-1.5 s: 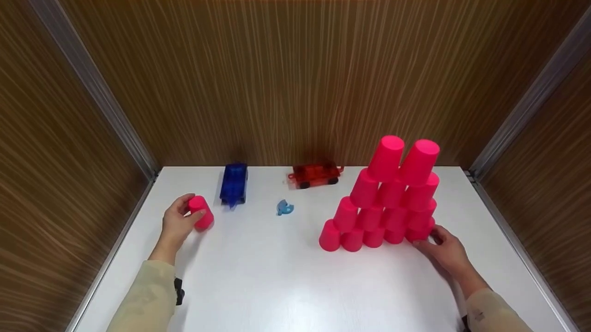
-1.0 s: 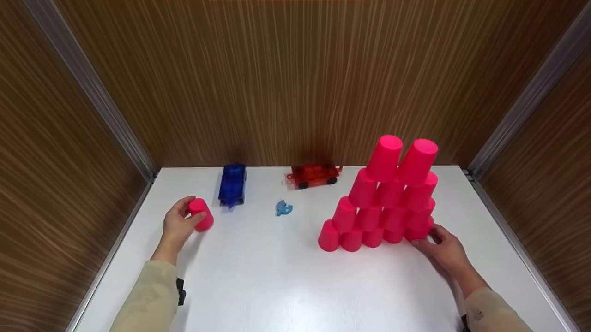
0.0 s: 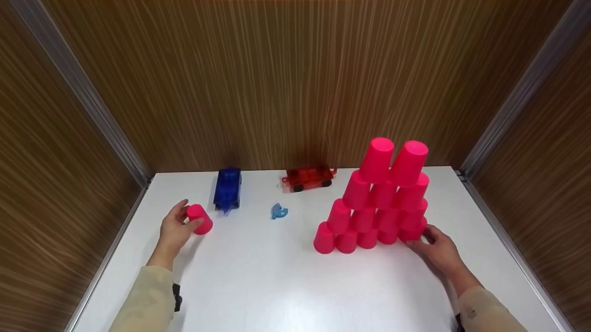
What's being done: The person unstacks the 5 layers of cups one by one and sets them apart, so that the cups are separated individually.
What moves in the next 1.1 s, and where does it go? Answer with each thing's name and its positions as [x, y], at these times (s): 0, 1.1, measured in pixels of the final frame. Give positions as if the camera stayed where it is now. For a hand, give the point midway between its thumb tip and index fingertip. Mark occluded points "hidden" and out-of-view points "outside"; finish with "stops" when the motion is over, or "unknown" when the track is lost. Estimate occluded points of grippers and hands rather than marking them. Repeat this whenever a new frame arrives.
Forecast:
pink plastic cup: [199, 219] [193, 208]
left hand: [199, 206] [305, 129]

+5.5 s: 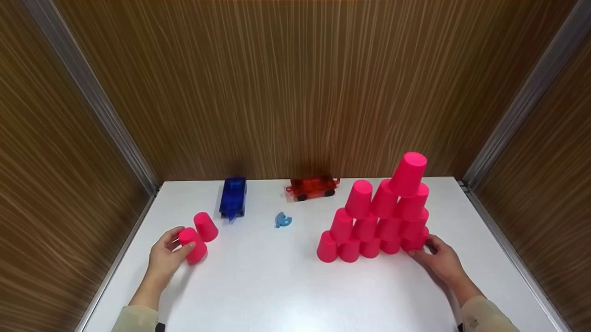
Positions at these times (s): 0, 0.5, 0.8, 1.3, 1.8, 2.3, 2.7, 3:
left hand: [194, 233] [198, 235] [199, 236] [200, 236] [200, 235] [194, 217] [226, 169] [283, 139]

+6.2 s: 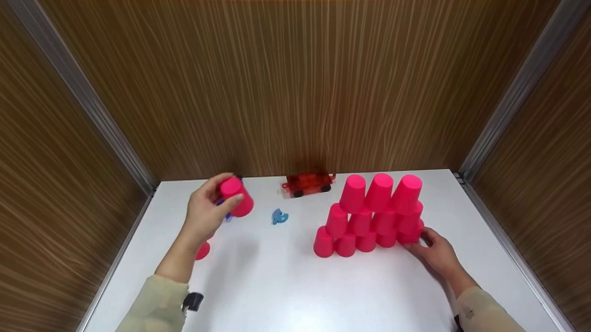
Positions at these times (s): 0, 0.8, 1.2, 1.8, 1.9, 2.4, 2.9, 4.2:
pink plastic cup: [237, 196] [192, 251] [183, 266] [184, 267] [184, 267] [185, 266] [184, 265] hidden
left hand: [243, 183] [196, 236] [188, 250] [189, 253] [188, 253] [189, 252] [188, 252] [272, 167]

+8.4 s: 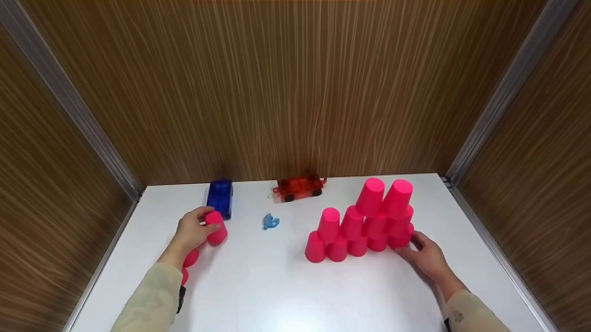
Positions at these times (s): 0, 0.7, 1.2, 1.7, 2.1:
left hand: [222, 213] [224, 216] [223, 216] [218, 207] [240, 179]

